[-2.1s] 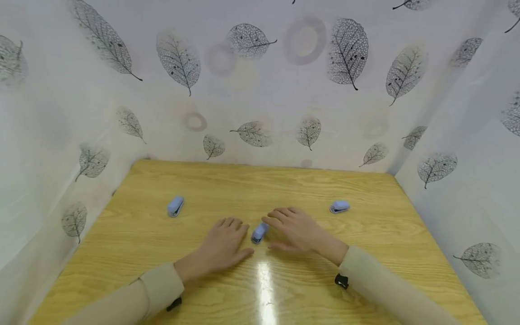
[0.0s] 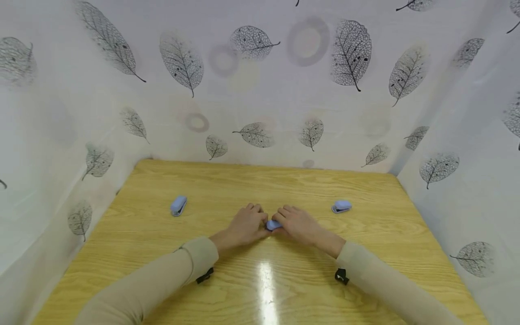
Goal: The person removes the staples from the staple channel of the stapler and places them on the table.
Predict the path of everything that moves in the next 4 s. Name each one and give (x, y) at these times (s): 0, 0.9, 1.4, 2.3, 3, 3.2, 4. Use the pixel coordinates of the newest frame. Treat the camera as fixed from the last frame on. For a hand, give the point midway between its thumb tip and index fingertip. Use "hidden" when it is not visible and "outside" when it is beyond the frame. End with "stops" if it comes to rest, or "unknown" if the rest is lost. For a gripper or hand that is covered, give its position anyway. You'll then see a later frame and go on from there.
right hand: (273, 227) (278, 227) (288, 222) (290, 216) (281, 223) (278, 225) (276, 227)

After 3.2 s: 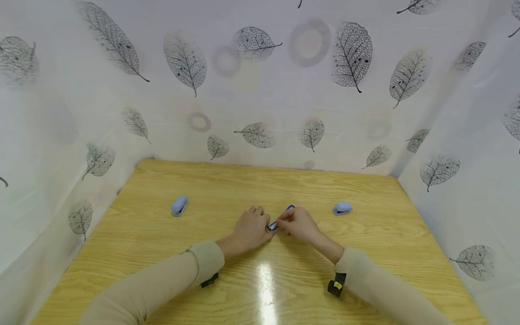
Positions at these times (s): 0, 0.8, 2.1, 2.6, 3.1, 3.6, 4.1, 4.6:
left hand: (269, 231) (269, 233) (269, 233) (269, 233) (269, 233) (269, 233) (270, 232) (288, 226)
right hand: (277, 224) (275, 226) (278, 251) (303, 235) (333, 214) (341, 206) (342, 209) (343, 213)

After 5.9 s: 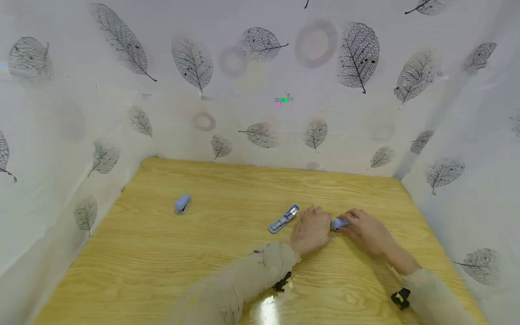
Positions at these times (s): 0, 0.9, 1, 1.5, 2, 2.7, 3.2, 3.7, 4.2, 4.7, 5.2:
silver strip of staples: hidden hidden hidden hidden hidden hidden hidden hidden (348, 226) (348, 245) (345, 249)
right hand: (341, 225) (344, 222) (347, 220) (356, 215) (354, 209) (343, 222) (339, 225) (340, 224) (351, 227) (350, 245) (349, 248)

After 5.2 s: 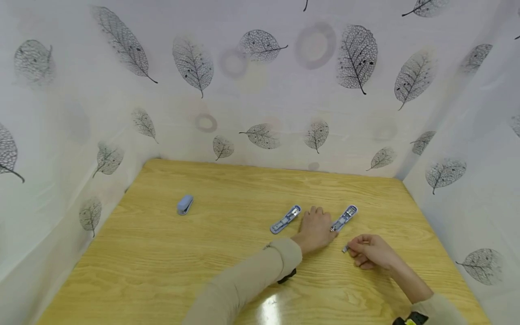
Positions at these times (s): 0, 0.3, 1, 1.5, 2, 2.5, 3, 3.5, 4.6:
small light blue stapler: (184, 205) (184, 205) (184, 205) (184, 205) (183, 204) (186, 205) (203, 212) (212, 219) (215, 228)
left hand: (332, 232) (327, 235) (250, 225) (195, 207) (182, 204) (180, 208) (196, 215) (206, 223) (210, 235)
right hand: (348, 247) (346, 241) (289, 225) (241, 218) (222, 214) (214, 211) (213, 210) (213, 217) (214, 228)

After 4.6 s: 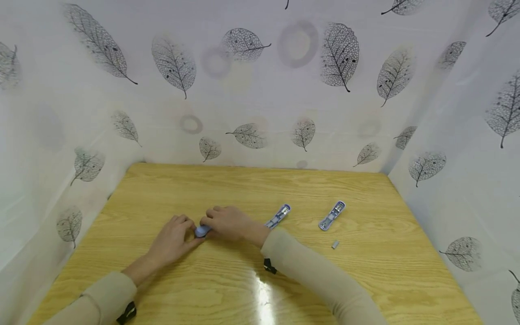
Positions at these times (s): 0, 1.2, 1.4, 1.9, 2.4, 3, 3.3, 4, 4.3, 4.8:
small light blue stapler: (203, 231) (212, 226) (213, 224) stops
right hand: (203, 231) (220, 219) (221, 218) (222, 213) (221, 219) (210, 226) (206, 229) (205, 230) (208, 227) (218, 233)

